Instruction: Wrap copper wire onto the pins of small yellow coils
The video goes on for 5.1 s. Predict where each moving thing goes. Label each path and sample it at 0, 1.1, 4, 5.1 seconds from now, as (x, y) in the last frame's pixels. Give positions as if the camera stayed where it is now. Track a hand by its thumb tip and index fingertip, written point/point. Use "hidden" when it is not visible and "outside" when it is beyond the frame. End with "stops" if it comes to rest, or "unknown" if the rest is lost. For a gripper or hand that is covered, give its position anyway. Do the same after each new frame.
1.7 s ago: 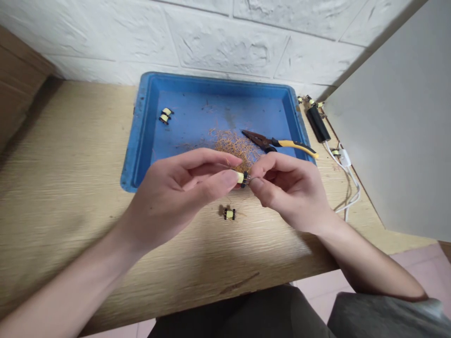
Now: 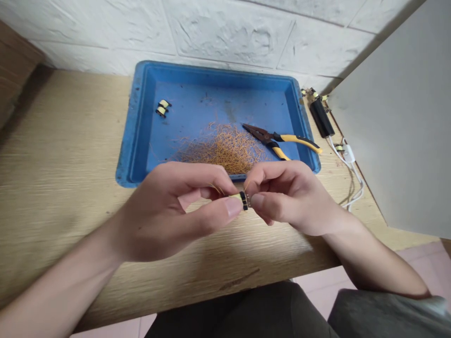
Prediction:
small yellow coil with copper wire leads: (240, 200) (237, 197) (239, 190) (237, 191)
left hand: (237, 201)/(231, 217) (234, 195)/(229, 214) (238, 210)/(240, 195) (246, 198)/(243, 176)
right hand: (242, 212)/(253, 207) (235, 227)/(249, 204) (238, 204)/(251, 204) (244, 207)/(255, 206)

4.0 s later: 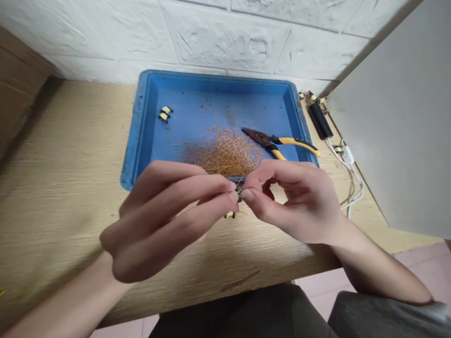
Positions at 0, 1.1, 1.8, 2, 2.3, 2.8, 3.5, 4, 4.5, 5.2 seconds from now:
small yellow coil with copper wire leads: (238, 192) (236, 194) (242, 196) (243, 199) (244, 202) (240, 184) (242, 187) (240, 183) (237, 180) (234, 183)
left hand: (237, 212)/(239, 197) (245, 200)/(242, 179) (236, 191)/(245, 192) (239, 192)/(249, 196) (235, 195)/(245, 202) (241, 189)/(248, 184) (233, 184)/(246, 181) (225, 182)/(244, 181) (220, 178)/(238, 174) (248, 193)/(260, 182)
right hand: (237, 206)/(250, 206) (243, 209)/(253, 208) (248, 217)/(252, 203) (247, 219)/(254, 205) (247, 217)/(254, 207) (241, 194)/(252, 195) (237, 203)/(254, 193) (238, 193)/(253, 194) (246, 182)/(251, 191) (239, 200)/(255, 195)

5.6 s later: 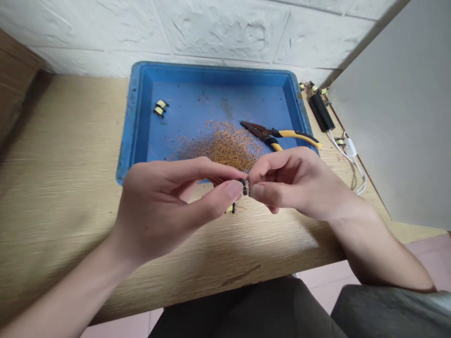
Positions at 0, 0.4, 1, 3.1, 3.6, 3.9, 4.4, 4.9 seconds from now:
small yellow coil with copper wire leads: (243, 188) (245, 194) (245, 194) (228, 166) (209, 143) (209, 143) (197, 138) (195, 150)
yellow-handled needle-nose pliers: (268, 135) (268, 135) (268, 135) (268, 135) (268, 138) (270, 136) (315, 93) (282, 145)
left hand: (230, 182)/(243, 184) (240, 188)/(241, 189) (246, 189)/(245, 191) (231, 161)/(224, 158) (210, 139)/(209, 141) (210, 138)/(209, 142) (204, 126)/(203, 138) (193, 138)/(200, 147)
right hand: (247, 209)/(255, 198) (255, 219)/(259, 206) (244, 214)/(253, 205) (270, 208)/(280, 214) (274, 148)/(278, 139) (272, 145)/(291, 147) (304, 114)/(278, 124) (271, 164)/(274, 173)

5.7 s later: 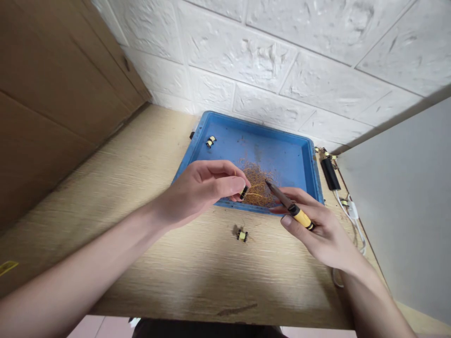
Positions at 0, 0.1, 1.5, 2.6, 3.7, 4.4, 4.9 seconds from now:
yellow-handled needle-nose pliers: (291, 207) (294, 206) (289, 202) (285, 202) (294, 192) (295, 199) (292, 204)
left hand: (252, 187)/(245, 189) (251, 186)/(244, 188) (253, 203)/(254, 196) (247, 201)/(245, 209) (255, 205)/(252, 202) (264, 218)/(254, 206) (264, 214)/(256, 207)
right hand: (281, 221)/(270, 216) (282, 220)/(273, 220) (281, 213)/(280, 220) (279, 212)/(290, 227) (292, 201)/(292, 207) (292, 210)/(296, 226) (291, 215)/(297, 232)

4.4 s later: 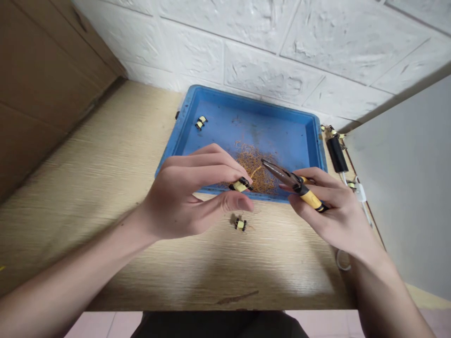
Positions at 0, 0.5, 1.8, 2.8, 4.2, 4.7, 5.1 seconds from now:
yellow-handled needle-nose pliers: (297, 184) (295, 190) (292, 195) (293, 196) (302, 180) (300, 178) (298, 179)
left hand: (261, 209)/(249, 195) (261, 205)/(252, 196) (256, 198)/(250, 192) (257, 196)/(251, 192) (261, 199)/(254, 191) (266, 209)/(255, 194) (265, 210)/(256, 194)
right hand: (293, 197)/(298, 213) (292, 202)/(299, 220) (289, 208)/(297, 225) (286, 207)/(297, 224) (295, 188)/(299, 203) (295, 187)/(297, 200) (293, 187)/(295, 198)

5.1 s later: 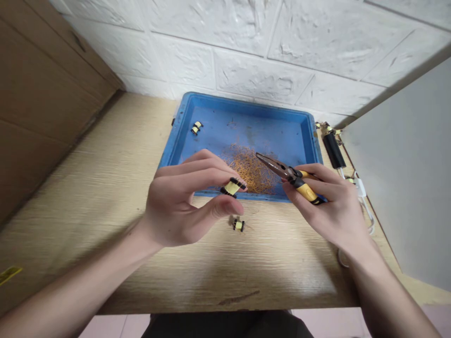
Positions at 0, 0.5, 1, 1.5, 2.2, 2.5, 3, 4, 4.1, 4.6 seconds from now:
small yellow coil with copper wire leads: (232, 187) (232, 188) (232, 190) (231, 192) (238, 185) (242, 201) (250, 183) (266, 150) (256, 153) (232, 180)
yellow-handled needle-nose pliers: (294, 177) (293, 180) (291, 181) (291, 182) (290, 181) (290, 180) (290, 176) (301, 167) (301, 166) (296, 171)
left hand: (254, 211)/(248, 195) (255, 214)/(247, 195) (249, 218)/(243, 198) (247, 218)/(240, 203) (248, 192)/(261, 183) (243, 184)/(260, 186) (230, 239)/(224, 249) (269, 149)/(274, 152) (261, 151)/(266, 154) (238, 180)/(243, 179)
right hand: (289, 186)/(291, 197) (288, 189)/(289, 199) (286, 189)/(287, 199) (285, 189)/(286, 199) (285, 189)/(284, 198) (285, 190)/(285, 198) (287, 186)/(288, 196) (290, 174)/(293, 192) (291, 173)/(294, 191) (287, 181)/(288, 192)

